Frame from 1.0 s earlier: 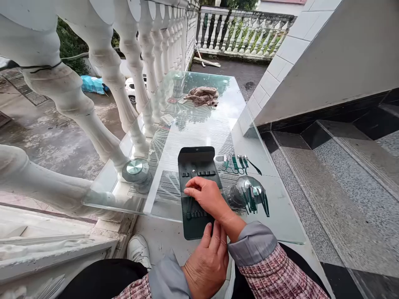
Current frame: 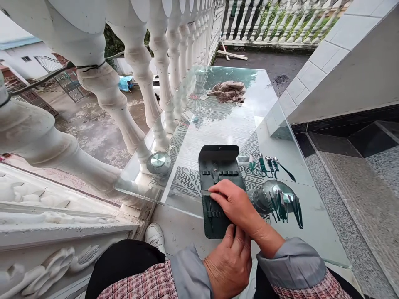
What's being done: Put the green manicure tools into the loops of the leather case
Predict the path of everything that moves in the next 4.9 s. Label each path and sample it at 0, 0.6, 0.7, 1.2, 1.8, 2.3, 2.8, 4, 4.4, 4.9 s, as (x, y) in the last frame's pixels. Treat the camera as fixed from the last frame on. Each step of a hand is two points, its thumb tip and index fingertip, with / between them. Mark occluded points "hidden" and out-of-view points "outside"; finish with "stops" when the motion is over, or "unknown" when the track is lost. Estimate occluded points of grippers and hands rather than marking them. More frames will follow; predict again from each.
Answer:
thin green manicure pick: (210, 205) (218, 214) stops
green-handled nail file: hidden hidden hidden hidden hidden hidden hidden hidden (298, 207) (294, 200)

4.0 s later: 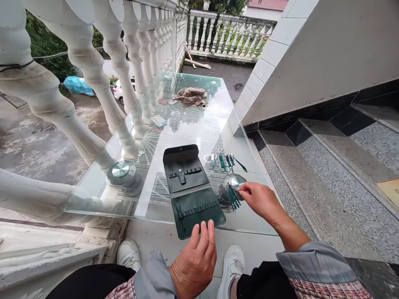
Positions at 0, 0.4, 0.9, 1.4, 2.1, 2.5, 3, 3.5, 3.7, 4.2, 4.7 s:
green-handled nail file: hidden (248, 197) (246, 191) (243, 188) (197, 199) (184, 198) (184, 201) (182, 201) (181, 205) (179, 209) (178, 213)
right hand: (243, 191)/(242, 196) (250, 192)/(251, 196) (249, 197)/(250, 203) (245, 194)/(241, 189) (197, 199)/(201, 200) (187, 204)/(188, 207) (188, 206)/(188, 209) (187, 206)/(189, 210) (188, 209)/(189, 214) (187, 212)/(188, 218) (172, 198)/(178, 202)

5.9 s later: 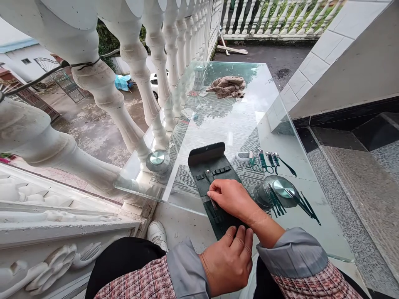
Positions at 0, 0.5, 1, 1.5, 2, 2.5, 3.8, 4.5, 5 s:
slim green manicure tool: hidden hidden hidden hidden hidden hidden (295, 200) (288, 191) (246, 190)
left hand: (253, 263)/(254, 243) (253, 264)/(254, 243) (253, 263)/(254, 244) (254, 272)/(255, 251) (253, 265)/(254, 248) (254, 257)/(255, 241) (253, 259)/(253, 245) (254, 261)/(254, 246) (255, 263)/(255, 246)
right hand: (210, 192)/(213, 197) (211, 192)/(209, 195) (214, 196)/(210, 200) (218, 190)/(216, 192) (301, 184)/(299, 185) (322, 198)/(320, 201) (299, 201)/(302, 206) (287, 192)/(284, 188) (244, 186)/(246, 191)

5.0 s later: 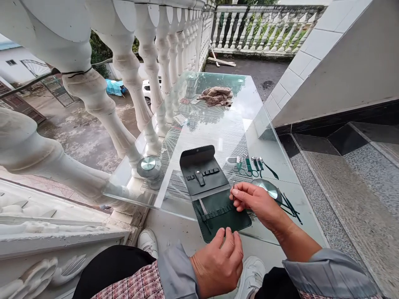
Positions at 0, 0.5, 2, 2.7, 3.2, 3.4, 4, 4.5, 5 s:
slim green manicure tool: (233, 194) (218, 194) (206, 209) (208, 212) stops
flat-tipped green manicure tool: hidden hidden hidden hidden (286, 208) (285, 203) (282, 203) (279, 196) (238, 198)
right hand: (230, 190)/(233, 195) (215, 186)/(215, 179) (206, 199)/(201, 203) (271, 199)/(274, 204) (289, 204)/(287, 205) (283, 204)/(282, 209) (286, 201)/(284, 207) (289, 200)/(284, 203) (236, 198)/(235, 188)

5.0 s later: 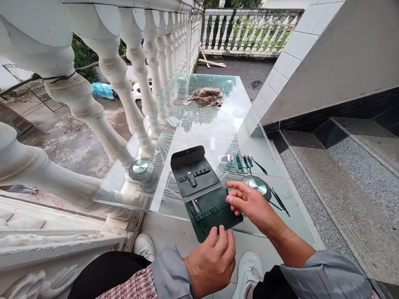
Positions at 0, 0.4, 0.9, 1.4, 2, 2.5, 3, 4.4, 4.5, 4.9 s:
flat-tipped green manicure tool: (228, 196) (215, 198) (214, 199) (204, 195) (201, 199) (203, 209) stops
left hand: (234, 262)/(234, 246) (233, 264)/(232, 246) (234, 264)/(232, 246) (232, 264)/(231, 248) (230, 263)/(230, 247) (230, 265)/(229, 251) (231, 266)/(230, 251) (242, 274)/(244, 257) stops
right hand: (225, 196)/(225, 187) (212, 200)/(212, 194) (212, 204)/(213, 202) (205, 196)/(205, 197) (202, 197)/(203, 200) (208, 211)/(210, 215) (203, 203)/(197, 202) (264, 199)/(265, 198) (280, 194)/(278, 192) (282, 201)/(286, 206)

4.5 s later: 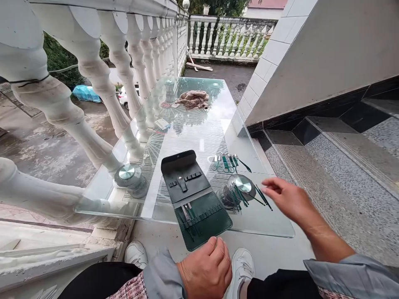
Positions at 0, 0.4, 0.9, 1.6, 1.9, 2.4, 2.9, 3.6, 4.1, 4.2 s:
pointed green manicure tool: (263, 197) (263, 197) (259, 200) (253, 193) (243, 187) (271, 170) (276, 171) (270, 173) (273, 173) (274, 173)
right hand: (262, 191)/(261, 189) (265, 198)/(268, 203) (261, 200)/(262, 205) (253, 194)/(254, 197) (242, 190)/(245, 192) (268, 175)/(270, 170) (273, 172)/(275, 173) (266, 175)/(268, 172) (269, 174)/(268, 172) (270, 173)/(269, 173)

